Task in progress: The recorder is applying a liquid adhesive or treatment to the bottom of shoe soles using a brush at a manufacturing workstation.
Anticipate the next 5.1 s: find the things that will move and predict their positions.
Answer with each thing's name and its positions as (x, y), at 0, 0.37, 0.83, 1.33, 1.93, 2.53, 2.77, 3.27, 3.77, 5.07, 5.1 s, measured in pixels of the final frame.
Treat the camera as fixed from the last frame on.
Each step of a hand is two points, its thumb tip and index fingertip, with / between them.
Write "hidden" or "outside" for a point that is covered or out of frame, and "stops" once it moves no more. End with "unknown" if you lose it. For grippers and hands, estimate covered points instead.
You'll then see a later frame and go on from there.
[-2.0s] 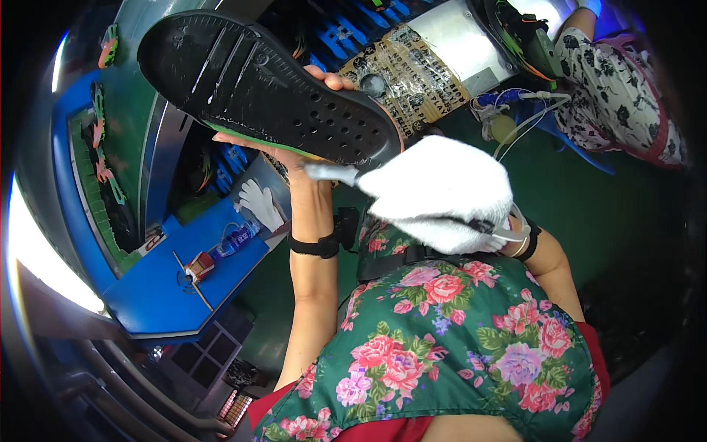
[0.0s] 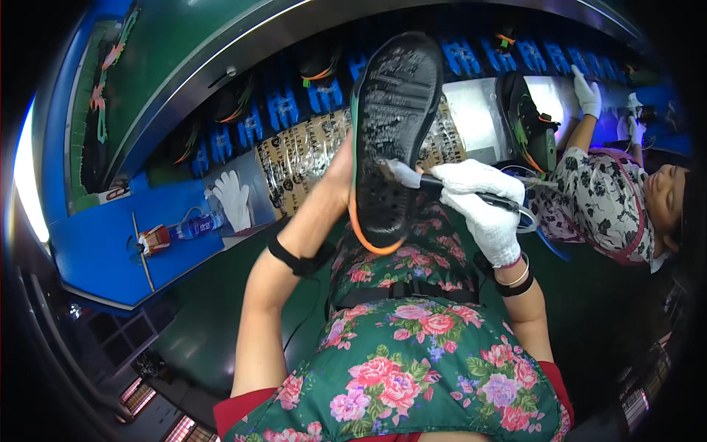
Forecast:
glue brush with feed tube: (425, 182) (422, 182) (422, 180) (412, 105) (398, 117) (386, 143) (368, 159) (385, 154) (376, 208) (355, 213) (355, 221)
black sole with orange and green trim: (390, 138) (392, 157) (392, 162) (397, 161) (362, 147) (351, 105) (344, 92) (328, 91) (348, 91) (352, 118) (353, 118)
left hand: (359, 112)/(408, 121) (386, 172)/(410, 169) (315, 173)/(393, 153) (352, 167)/(407, 159) (317, 160)/(377, 145) (298, 125)/(377, 94) (295, 120)/(377, 87) (285, 107)/(376, 67) (283, 104)/(379, 64) (291, 90)/(378, 95) (293, 90)/(377, 95)
right hand: (438, 203)/(435, 192) (438, 209)/(431, 196) (433, 208)/(434, 195) (417, 174)/(401, 142) (398, 179)/(386, 158) (403, 177)/(404, 162) (395, 205)/(383, 186) (393, 203)/(382, 180) (400, 231)/(392, 222) (383, 242)/(359, 247) (383, 248)/(361, 253)

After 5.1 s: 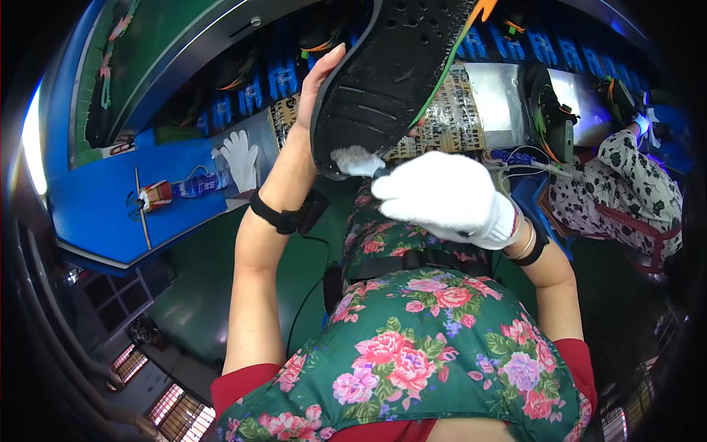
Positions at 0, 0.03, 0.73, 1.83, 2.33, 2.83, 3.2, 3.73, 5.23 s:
glue brush with feed tube: (380, 171) (379, 180) (382, 89) (451, 120) (470, 132) (462, 120) (461, 112) (413, 79) (400, 93)
black sole with orange and green trim: (387, 72) (387, 73) (361, 112) (125, 34) stops
black sole with orange and green trim: hidden hidden hidden hidden outside (296, 50) (321, 55) (396, 86) (405, 109)
left hand: (321, 40)/(410, 58) (323, 41)/(409, 58) (306, 114)/(375, 111) outside outside (306, 79)/(305, 60) (338, 116)/(342, 68) (321, 104)/(403, 84) (321, 123)/(382, 95)
right hand: (406, 206)/(382, 208) (406, 212)/(383, 214) (405, 124)/(394, 113) (472, 131)/(469, 114) (489, 141)/(485, 124) (483, 121)/(477, 103) (489, 116)/(479, 86) (436, 102)/(429, 73) (409, 160)/(400, 135)

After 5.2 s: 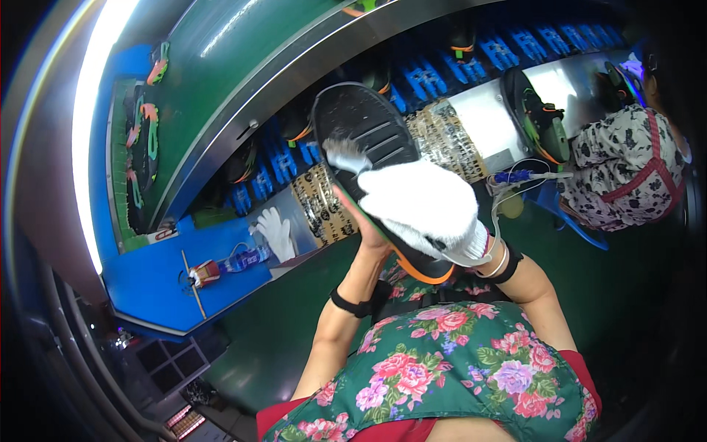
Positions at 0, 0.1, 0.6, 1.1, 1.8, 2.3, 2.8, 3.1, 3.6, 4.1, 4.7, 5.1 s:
glue brush with feed tube: (367, 169) (355, 195) (376, 162) (361, 206) (366, 225) (382, 213) (377, 230) (384, 227) (390, 226) (385, 218) (401, 223) (412, 218)
black sole with orange and green trim: (379, 177) (374, 178) (376, 174) (361, 169) (329, 163) (319, 164) (312, 160) (307, 155) (299, 154) (307, 146) (326, 138) (343, 139)
left hand: (330, 196)/(373, 161) (330, 195)/(380, 163) (323, 183)/(381, 150) (304, 186)/(373, 141) (283, 196)/(373, 165) (271, 195)/(356, 152) (261, 201)/(348, 146) (254, 200)/(345, 143) (243, 199)/(336, 135) (253, 185)/(339, 123) (260, 173)/(360, 124) (266, 165)/(370, 124)
right hand: (389, 217)/(373, 202) (386, 226)/(369, 210) (401, 213)/(382, 197) (396, 232)/(376, 223) (391, 250)/(372, 238) (397, 252)/(384, 241) (401, 251)/(392, 240) (407, 247)/(398, 236) (412, 244)/(407, 235) (406, 255)/(395, 243) (419, 255)/(409, 244) (428, 242)/(423, 231)

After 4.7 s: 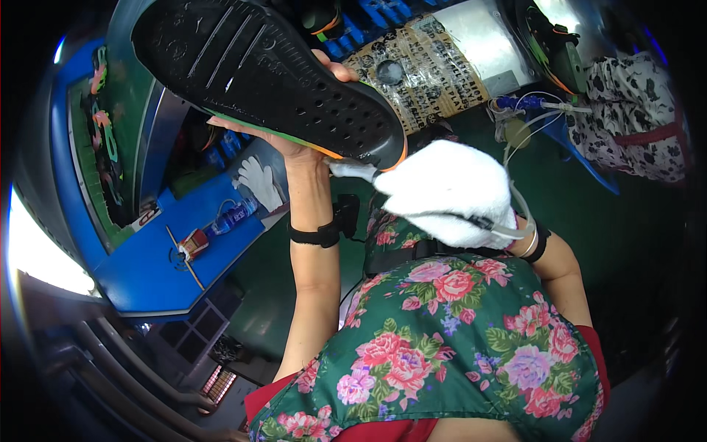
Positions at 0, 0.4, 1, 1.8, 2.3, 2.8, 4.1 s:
glue brush with feed tube: (376, 173) (390, 165) (377, 198) (379, 219) (388, 127) (346, 149) (258, 136)
black sole with orange and green trim: (271, 80) (291, 76) (321, 102) (363, 110) (382, 114) (342, 150) (328, 137)
left hand: (207, 139)/(308, 54) (208, 130)/(321, 52) (233, 105)/(343, 52) (297, 88)/(377, 91) (369, 123)/(389, 104) (326, 168)/(334, 136) (300, 157)/(335, 118)
right hand: (403, 212)/(387, 203) (414, 194)/(406, 183) (409, 225)/(391, 220) (401, 214)/(385, 210) (396, 127)/(385, 126) (363, 156)/(351, 156) (299, 170)/(263, 170)

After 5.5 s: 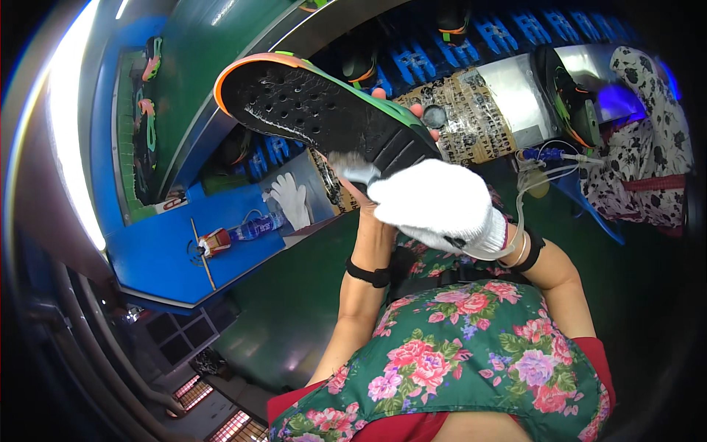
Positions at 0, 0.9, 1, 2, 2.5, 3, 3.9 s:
glue brush with feed tube: (376, 179) (406, 187) (404, 199) (407, 206) (414, 203) (433, 143) (461, 160)
black sole with orange and green trim: (331, 119) (330, 117) (330, 114) (392, 126) (371, 117) (287, 165) (168, 91)
left hand: (309, 147)/(366, 89) (290, 151)/(359, 79) (291, 149)/(361, 79) (325, 105)/(398, 97) (332, 122)/(391, 99) (245, 214)/(316, 149) outside
right hand: (397, 219)/(377, 211) (429, 219)/(416, 212) (427, 228)/(411, 223) (436, 245)/(419, 242) (431, 202)/(421, 189) (448, 161)/(437, 141) (473, 167)/(468, 152)

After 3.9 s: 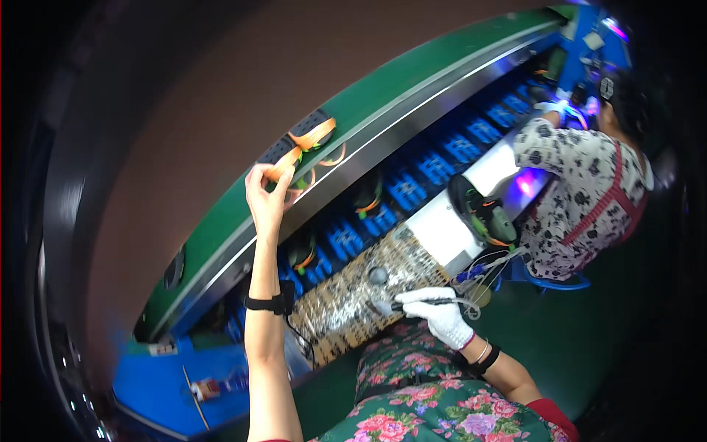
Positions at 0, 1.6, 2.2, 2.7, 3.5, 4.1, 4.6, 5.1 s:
glue brush with feed tube: (398, 306) (346, 315) (325, 312) (331, 294) (336, 324) (344, 322) (345, 337) (350, 327)
black sole with orange and green trim: (278, 159) (343, 319) (343, 315) (343, 314) (330, 304) (324, 304) (320, 307) (313, 295)
left hand: (291, 171)/(277, 171) (304, 329)/(340, 299) (319, 330)/(360, 295) (318, 330)/(353, 298) (318, 323)/(355, 299) (286, 326)/(341, 295) (278, 327)/(339, 295) (265, 323)/(330, 285)
right hand: (408, 308)/(402, 299) (362, 321)/(358, 314) (360, 318)/(336, 304) (360, 333)/(343, 319) (355, 346)/(339, 340) (364, 348)/(347, 340) (363, 355)/(351, 348) (365, 351)/(354, 344)

